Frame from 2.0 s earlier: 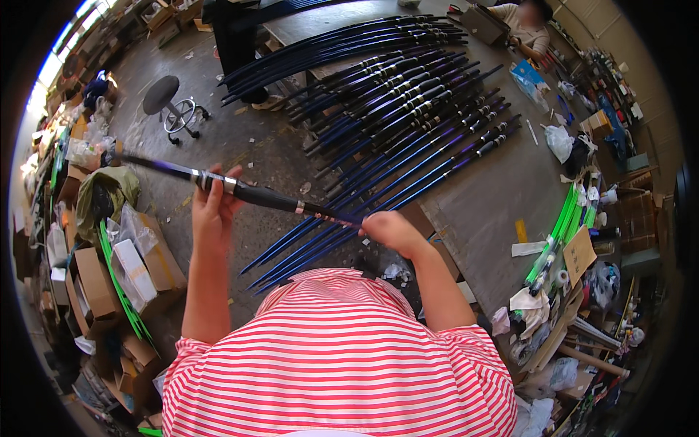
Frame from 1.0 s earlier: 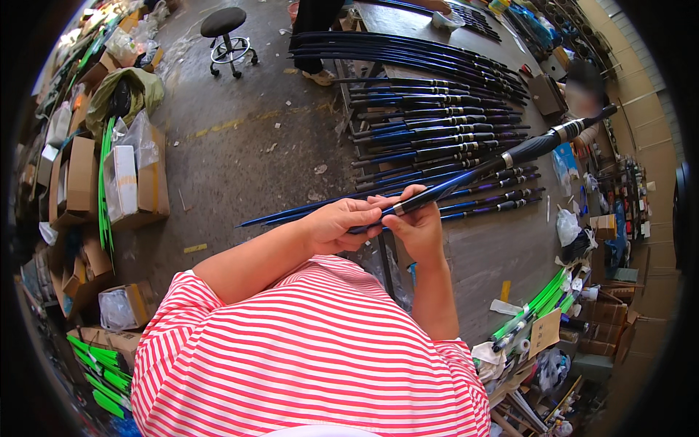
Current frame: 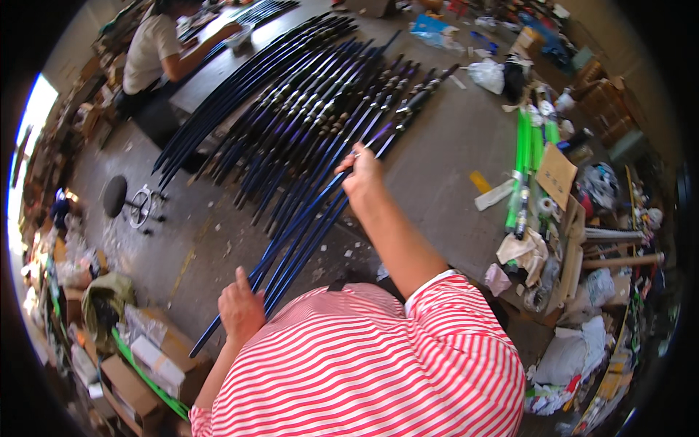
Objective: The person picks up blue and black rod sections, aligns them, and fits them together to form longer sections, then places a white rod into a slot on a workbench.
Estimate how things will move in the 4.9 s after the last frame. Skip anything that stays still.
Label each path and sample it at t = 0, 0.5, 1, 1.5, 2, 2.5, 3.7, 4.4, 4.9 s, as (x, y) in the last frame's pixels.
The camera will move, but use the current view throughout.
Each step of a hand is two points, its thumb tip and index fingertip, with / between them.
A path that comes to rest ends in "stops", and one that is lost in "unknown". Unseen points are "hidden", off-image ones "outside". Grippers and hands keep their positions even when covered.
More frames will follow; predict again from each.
blue and black fishing rod: (339, 179) (360, 187) (381, 189) (407, 160) stops
left hand: (259, 292)/(240, 270) (285, 313)/(293, 332) (311, 300)/(303, 303) (305, 292)/(298, 285) (300, 303)/(295, 295) (287, 317)/(284, 311) (396, 272)/(398, 264) (400, 273)/(401, 264) (397, 268)/(396, 260)
right hand: (359, 141)/(357, 149) (379, 127)/(385, 149) (395, 160)/(399, 162) (401, 207)/(404, 194) (430, 252)/(438, 232) (425, 250)/(435, 227) (512, 234)/(518, 226) (501, 214)/(514, 200) (554, 198)/(560, 206)

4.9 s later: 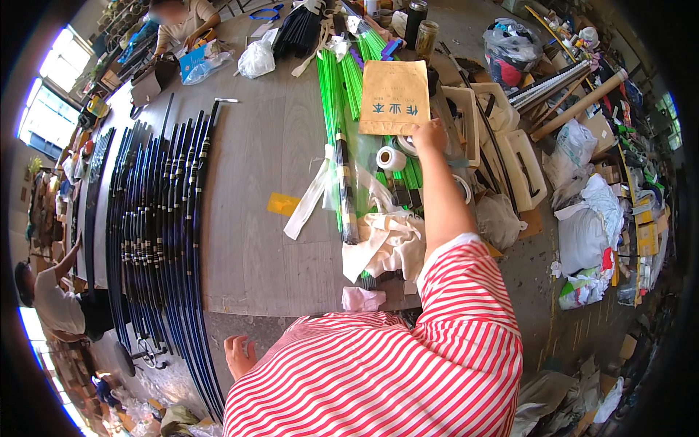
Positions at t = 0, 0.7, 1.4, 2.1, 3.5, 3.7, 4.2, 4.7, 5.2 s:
brown paper notebook: (394, 97) (383, 82) (372, 67) stops
knotted white plastic bag: (257, 58) (257, 58) (257, 58) (257, 58) (267, 63) (282, 74) (309, 89) stops
left hand: (251, 344)/(246, 339) (258, 343)/(253, 337) (258, 341)/(254, 337) (263, 331)/(256, 324) (278, 75)/(271, 61) (290, 90)/(288, 82) (276, 71)/(275, 68) (267, 50)/(262, 48) (256, 49)/(253, 50)
right hand: (416, 123)/(433, 123) (434, 1)/(428, 4) (420, 207)/(422, 191) (427, 204)/(442, 199) (296, 170)/(304, 148) (295, 169)/(303, 148) (295, 167)/(301, 146) (299, 174)/(307, 154) (298, 173)/(305, 154)

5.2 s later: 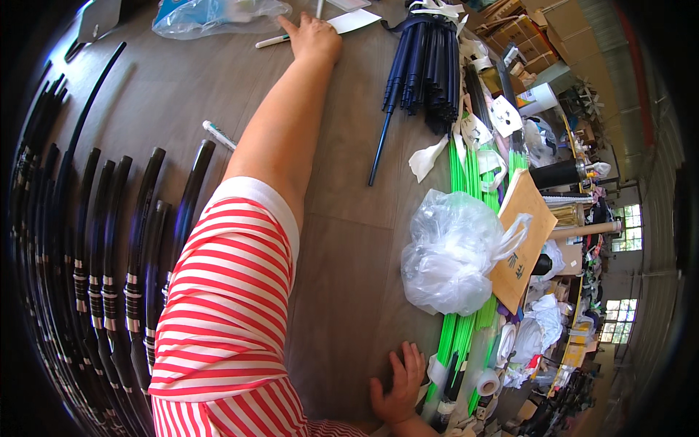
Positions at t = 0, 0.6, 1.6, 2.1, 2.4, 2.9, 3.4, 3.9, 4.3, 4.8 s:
white pen: hidden hidden (358, 370) hidden hidden hidden hidden hidden outside outside
cream pen with dark tip: (320, 9) hidden (364, 380) hidden hidden hidden hidden hidden hidden hidden
white rectangular card: (352, 21) (359, 168) stops
left hand: (329, 31)/(320, 27) (332, 112)/(328, 110) (309, 341)/(309, 348) unknown
right hand: (373, 379)/(392, 355) (373, 370)/(392, 350) (365, 356)/(384, 339) (360, 329)/(380, 311) (258, 398)/(260, 379) (258, 403)/(255, 397) outside/(241, 430) (260, 429)/(254, 420) (246, 422)/(244, 414) outside

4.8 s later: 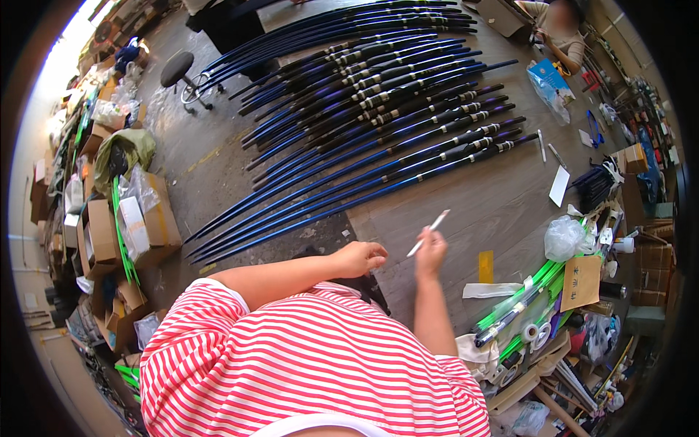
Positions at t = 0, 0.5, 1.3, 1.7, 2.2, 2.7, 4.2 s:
white pen: (428, 234) (489, 235) (486, 244) stops
left hand: (383, 258)/(384, 256) (259, 245)/(263, 243) (218, 278)/(223, 280) (237, 283)/(241, 285) (267, 289)/(270, 292) (285, 278)/(286, 281) (299, 292)/(299, 295)
right hand: (429, 226)/(421, 235) (474, 235)/(480, 242) (414, 251)/(425, 244) (414, 254)/(425, 248) (407, 253)/(418, 246) stops

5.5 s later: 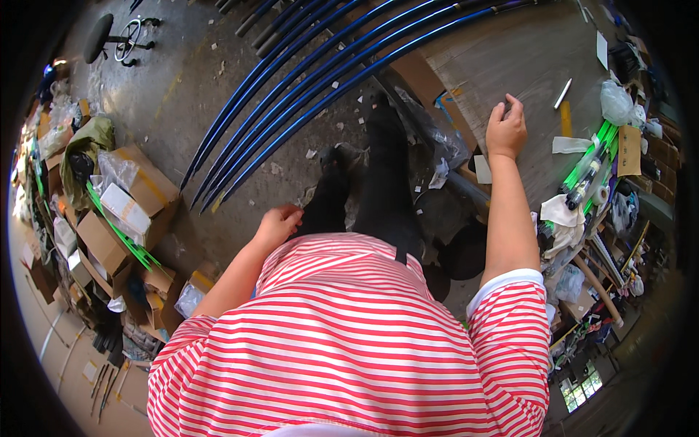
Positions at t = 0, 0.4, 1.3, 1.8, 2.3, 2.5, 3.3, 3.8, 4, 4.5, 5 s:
left hand: (298, 213)/(299, 214) (280, 216)/(282, 217) (297, 219)/(299, 219) (312, 213)/(312, 211) (283, 250)/(285, 246) (272, 287)/(275, 284) (284, 311)/(286, 310) (273, 260)/(273, 258) (286, 221)/(283, 215) (282, 28)/(273, 27) (287, 13)/(273, 26)
right hand: (502, 104)/(509, 97) (504, 106)/(511, 99) (498, 114)/(503, 104) (497, 114)/(501, 102) (504, 105)/(507, 96) (504, 101)/(508, 92) (504, 98)/(509, 91) (501, 104)/(506, 97) (498, 102)/(504, 96) (486, 117)/(488, 110) (492, 87)/(495, 82)

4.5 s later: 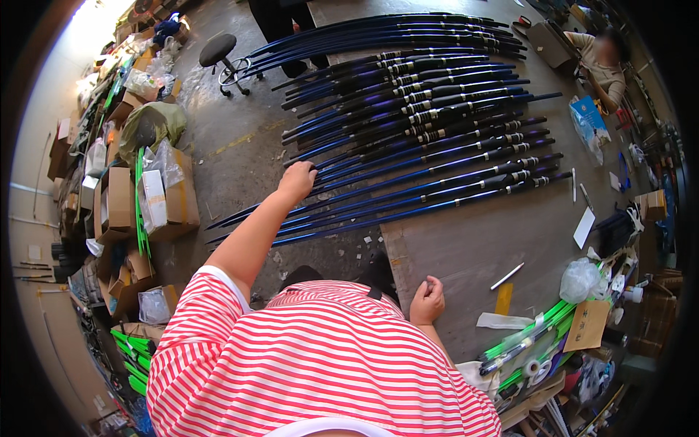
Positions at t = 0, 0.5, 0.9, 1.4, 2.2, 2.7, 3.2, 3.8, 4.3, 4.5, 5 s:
blue and black fishing rod: (437, 123) (449, 126) (456, 151) (470, 142) (481, 155) (439, 163) (362, 226) (343, 226) (326, 228) (289, 228) (283, 48)
left hand: (315, 171)/(311, 166) (319, 165)/(310, 167) (326, 203)/(319, 213) (262, 212)/(283, 224) (270, 219)/(273, 229) (269, 211)/(286, 233) (228, 245)/(232, 251) (212, 250)/(221, 261) (187, 230)/(197, 238) (145, 183)/(159, 184) (261, 141)/(284, 156)
right hand: (425, 283)/(430, 278) (436, 261)/(441, 258) (459, 165)/(450, 164) (325, 221)/(336, 169) (360, 188)/(353, 184) (309, 224)/(308, 209) (580, 191)/(565, 181) (561, 170)/(542, 157) (480, 209)/(477, 214) (428, 252)/(426, 260) (347, 215)/(345, 232)

